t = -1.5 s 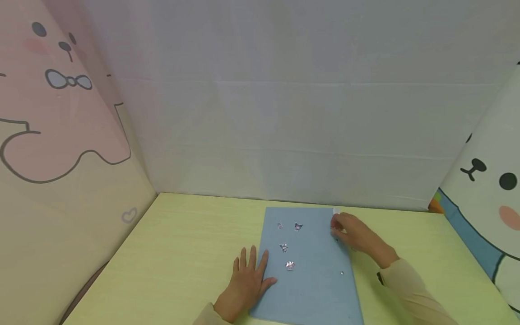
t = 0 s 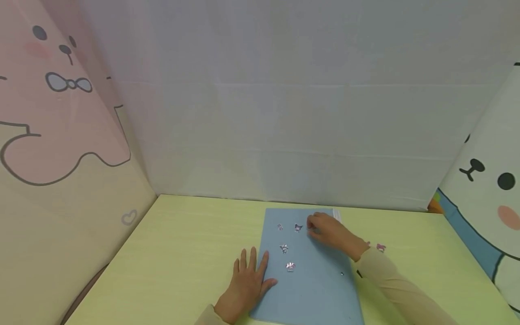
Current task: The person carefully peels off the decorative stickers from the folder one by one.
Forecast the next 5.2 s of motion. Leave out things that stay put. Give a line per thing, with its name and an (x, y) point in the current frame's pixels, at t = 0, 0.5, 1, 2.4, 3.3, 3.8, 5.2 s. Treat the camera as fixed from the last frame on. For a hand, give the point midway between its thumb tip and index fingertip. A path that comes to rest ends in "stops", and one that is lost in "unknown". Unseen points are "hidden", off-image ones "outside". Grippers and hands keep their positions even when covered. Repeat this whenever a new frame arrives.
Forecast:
right hand: (308, 232) (304, 230) (299, 229) (298, 229) (299, 229) (300, 226) (311, 228)

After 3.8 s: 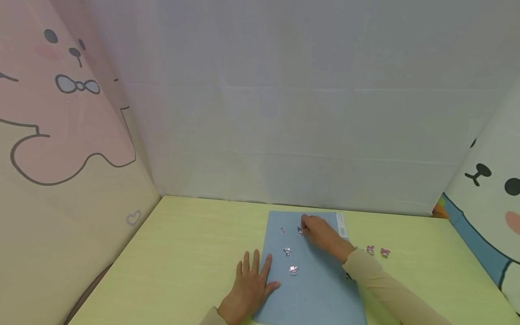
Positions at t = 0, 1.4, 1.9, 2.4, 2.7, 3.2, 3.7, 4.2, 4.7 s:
purple cartoon sticker with dark pointed ears: (301, 231) (311, 234) (318, 235) (325, 236) (328, 237) (333, 239) (341, 241) (350, 244) (359, 250)
right hand: (303, 229) (314, 231) (320, 233) (327, 234) (329, 235) (335, 236) (342, 238) (351, 241) (360, 245)

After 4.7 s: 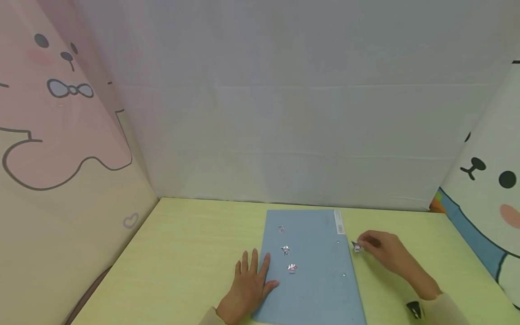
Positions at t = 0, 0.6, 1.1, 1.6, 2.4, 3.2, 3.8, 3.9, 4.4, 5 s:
purple cartoon sticker with dark pointed ears: (357, 247) (364, 252) (367, 256) stops
right hand: (358, 243) (364, 248) (366, 251) (368, 255) (369, 257) (366, 255) (365, 254) (363, 254) (355, 255) (345, 266)

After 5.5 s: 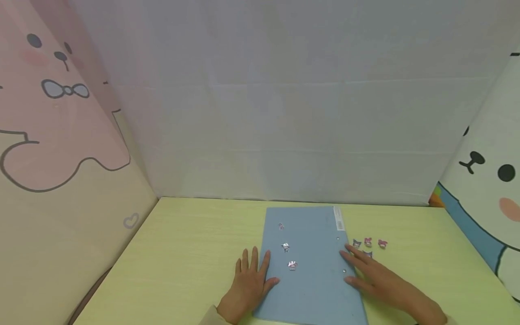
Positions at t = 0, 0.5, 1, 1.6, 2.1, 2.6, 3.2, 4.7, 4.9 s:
shiny pink cartoon sticker: (292, 265) (292, 265) (292, 265) (292, 265) (292, 265) (292, 264) (292, 264) (271, 260) (266, 260)
left hand: (273, 266) (273, 266) (273, 266) (284, 261) (288, 262) (291, 263) (291, 263) (268, 257) (264, 256)

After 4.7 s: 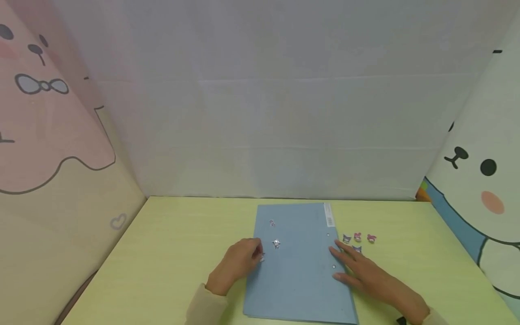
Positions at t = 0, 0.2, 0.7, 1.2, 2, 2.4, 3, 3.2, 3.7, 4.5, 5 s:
shiny pink cartoon sticker: (262, 258) (258, 258) (249, 256) (243, 255) (239, 256) (239, 258) hidden hidden hidden hidden hidden
left hand: (259, 255) (255, 254) (247, 255) (243, 255) (238, 254) (239, 255) (245, 250) (251, 248) (263, 247) (273, 246) (273, 246)

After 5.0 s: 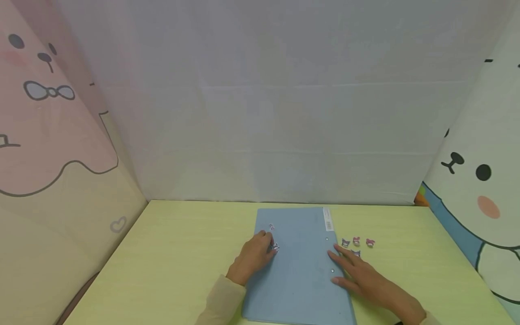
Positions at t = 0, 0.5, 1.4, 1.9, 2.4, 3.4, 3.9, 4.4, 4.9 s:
shiny dark and white cartoon sticker: (275, 246) (277, 247) (270, 245) (265, 244) (257, 244) (241, 246) (237, 246) stops
left hand: (272, 249) (274, 247) (267, 244) (261, 242) (254, 241) (241, 245) (234, 246) stops

